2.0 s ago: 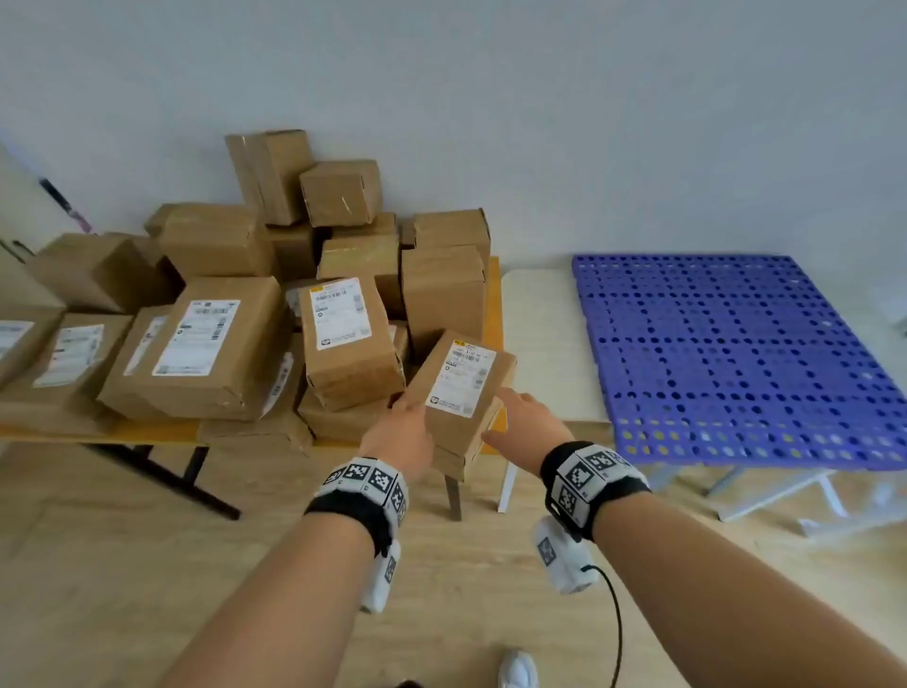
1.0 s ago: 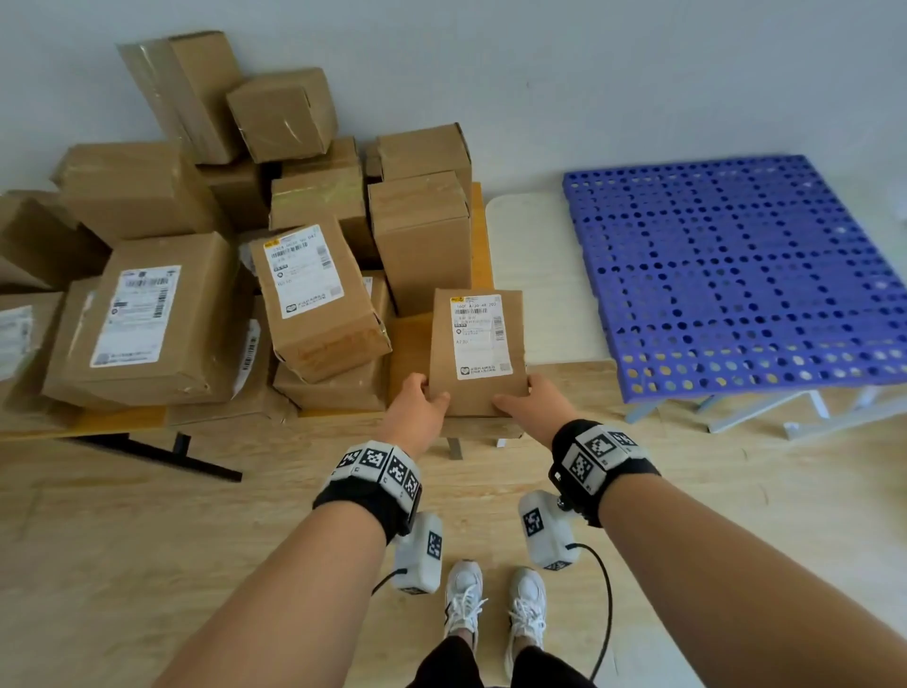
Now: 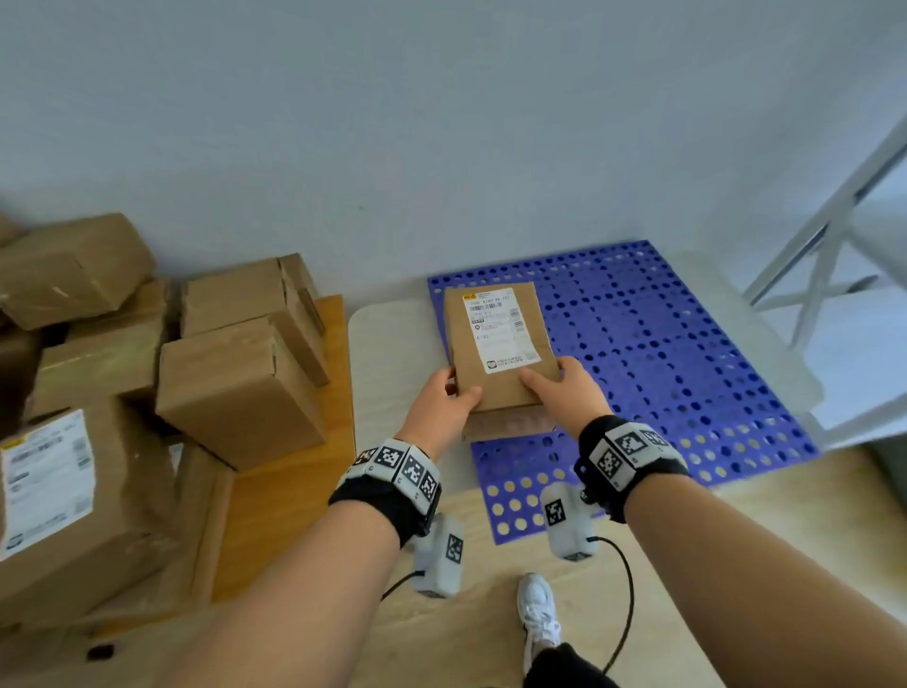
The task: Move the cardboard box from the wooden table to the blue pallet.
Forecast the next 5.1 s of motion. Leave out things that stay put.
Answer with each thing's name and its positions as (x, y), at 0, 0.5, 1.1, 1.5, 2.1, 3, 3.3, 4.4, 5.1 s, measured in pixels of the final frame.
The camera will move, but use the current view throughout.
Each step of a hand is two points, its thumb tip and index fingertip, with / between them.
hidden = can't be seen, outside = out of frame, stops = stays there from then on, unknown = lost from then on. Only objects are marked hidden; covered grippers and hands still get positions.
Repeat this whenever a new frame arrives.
cardboard box with yellow-marked label: (500, 352) (513, 320) stops
taped cardboard box with yellow-marked label: (78, 504) (78, 504) (78, 504) (78, 504) (78, 504) (72, 336) (143, 308) (166, 301) (166, 301)
left hand: (484, 385)/(464, 368) (502, 340)/(492, 329) (464, 330)/(448, 316) (257, 362)/(265, 333) outside outside (10, 347)/(7, 324) outside outside
right hand: (522, 367)/(543, 364) (543, 327)/(552, 321) (539, 299)/(547, 270) (405, 321)/(411, 295) (95, 508)/(149, 453) (75, 355)/(100, 332) (114, 325)/(152, 295) outside outside

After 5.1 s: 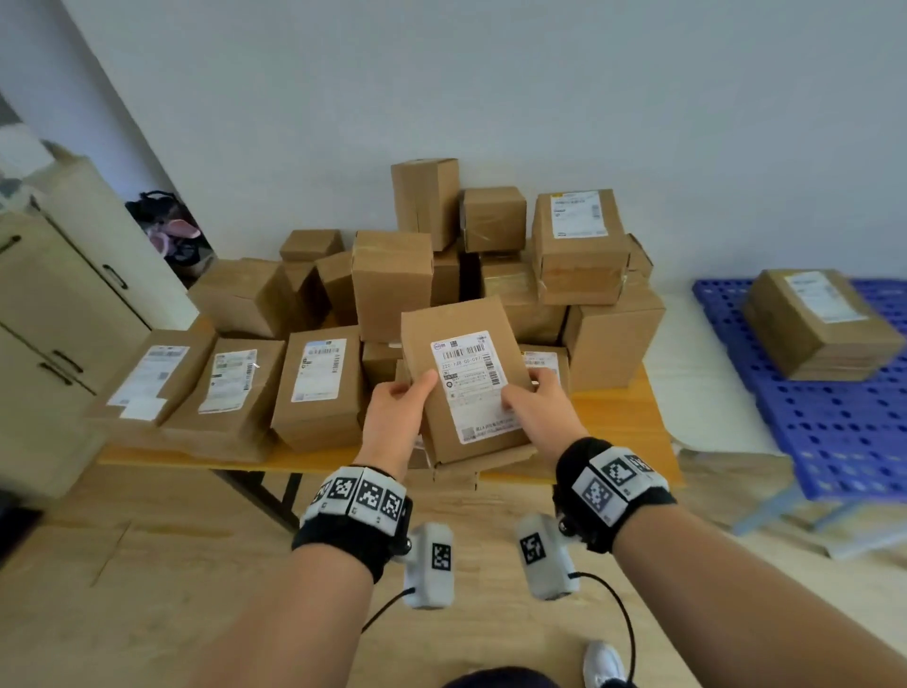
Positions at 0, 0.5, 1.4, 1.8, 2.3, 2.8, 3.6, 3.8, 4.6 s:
large cardboard box with white label: (468, 383) (693, 407) outside outside outside outside stops
left hand: (436, 370)/(416, 386) (679, 391)/(639, 398) outside outside outside/(876, 304) (900, 323)/(853, 301) (815, 323)/(784, 301) (726, 371)/(702, 342) (521, 428)/(493, 405)
right hand: (504, 394)/(518, 375) (736, 414)/(745, 405) outside outside outside outside (885, 291)/(869, 269) (808, 333)/(793, 310) (598, 413)/(585, 395)

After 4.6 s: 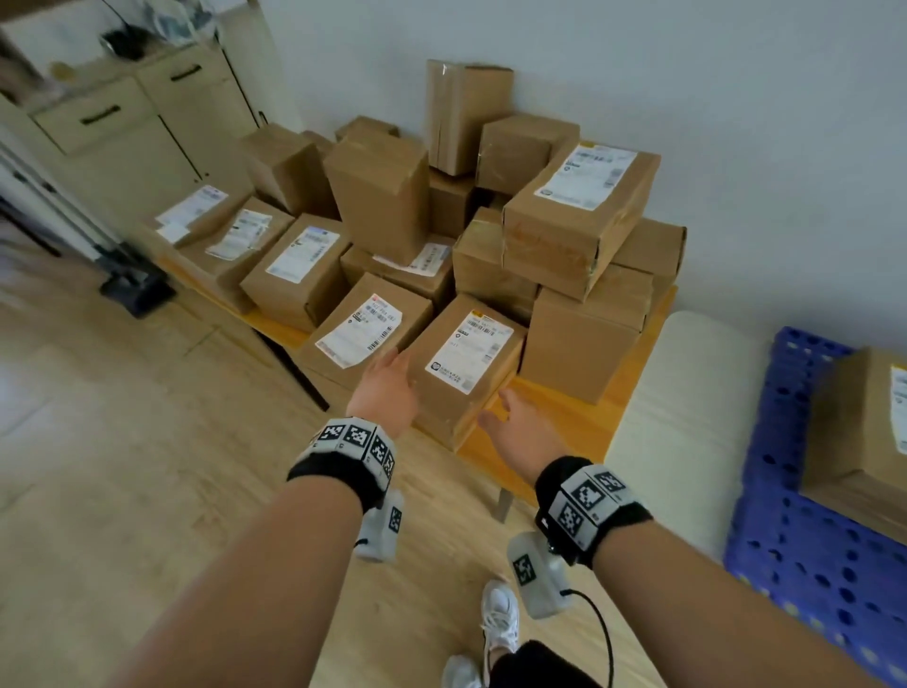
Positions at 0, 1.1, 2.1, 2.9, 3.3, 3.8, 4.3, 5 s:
cardboard box with yellow-marked label: (465, 365) (480, 463) outside outside outside outside outside outside
left hand: (409, 381)/(405, 349) (454, 455)/(441, 454) outside outside outside outside outside outside
right hand: (477, 403)/(497, 383) (489, 483)/(522, 478) outside outside outside outside outside outside

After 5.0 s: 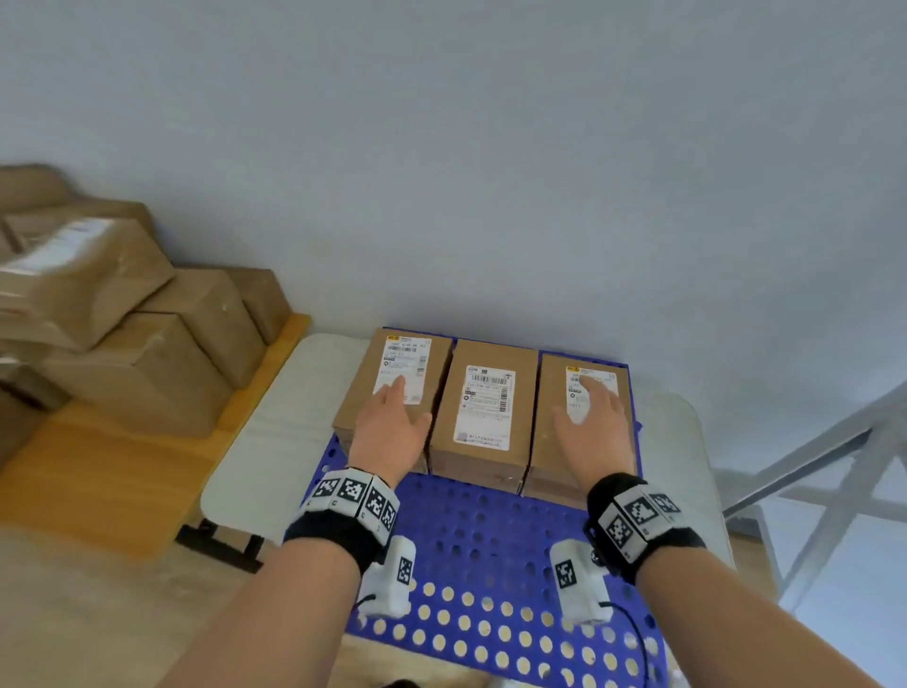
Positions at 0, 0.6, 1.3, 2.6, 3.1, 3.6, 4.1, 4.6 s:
cardboard box with red-marked label: outside outside outside outside (12, 504) (201, 528) (343, 529) (366, 515)
left hand: (425, 408)/(398, 372) (90, 531)/(69, 493) outside outside outside (126, 531)/(138, 498) (270, 546)/(284, 514) (309, 518)/(315, 501)
right hand: (561, 409)/(585, 376) (222, 479)/(263, 429) outside outside outside/(30, 524) (160, 572)/(225, 553) (342, 562)/(389, 544) (381, 536)/(414, 525)

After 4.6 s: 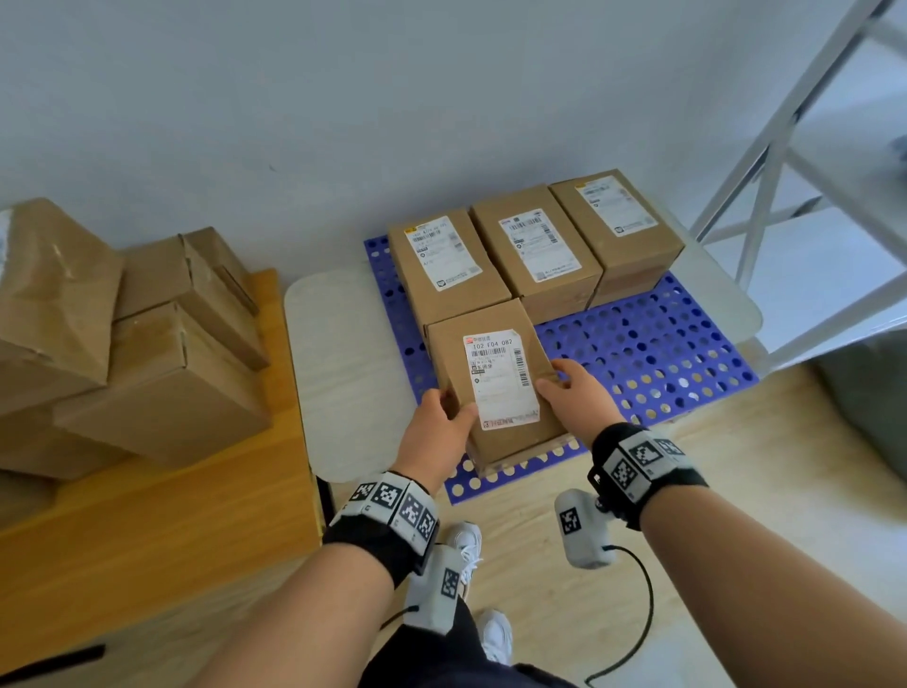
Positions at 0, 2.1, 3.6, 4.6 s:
left hand: (474, 399)/(455, 392) outside outside outside
right hand: (539, 377)/(548, 361) outside outside outside

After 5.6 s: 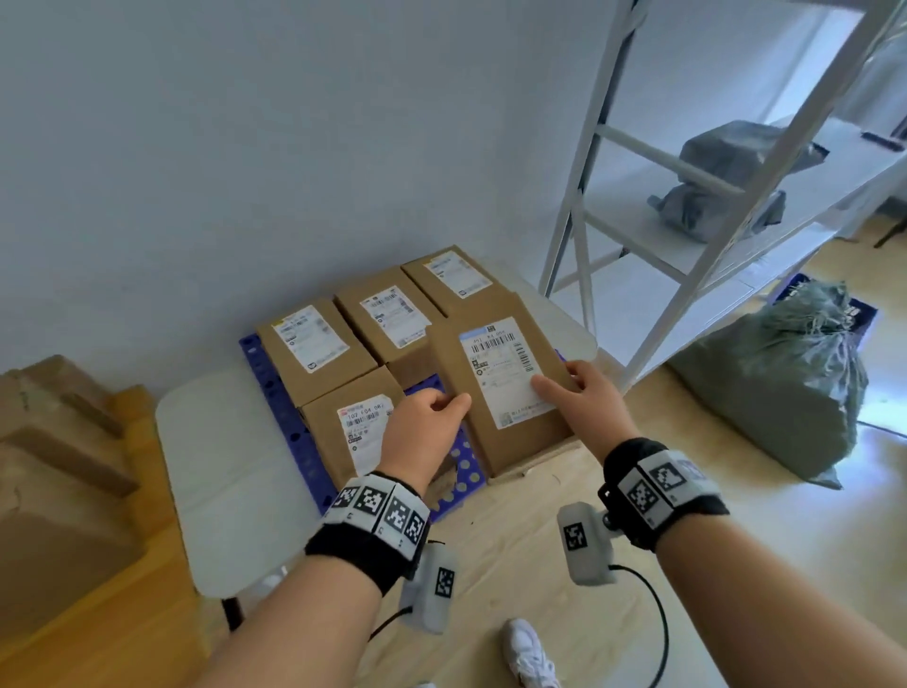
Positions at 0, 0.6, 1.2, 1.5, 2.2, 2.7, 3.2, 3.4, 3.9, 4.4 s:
cardboard box with blue-marked label: (506, 380) (485, 390) (476, 387) (475, 389) (475, 410) hidden hidden hidden hidden hidden
left hand: (466, 391)/(461, 414) (447, 408)/(422, 396) (455, 424)/(421, 396) (456, 426)/(423, 397) (296, 552)/(251, 517) outside unknown
right hand: (535, 375)/(548, 370) (498, 398)/(501, 382) (487, 398)/(489, 377) (485, 399)/(489, 377) (336, 479)/(326, 439) outside outside outside outside outside

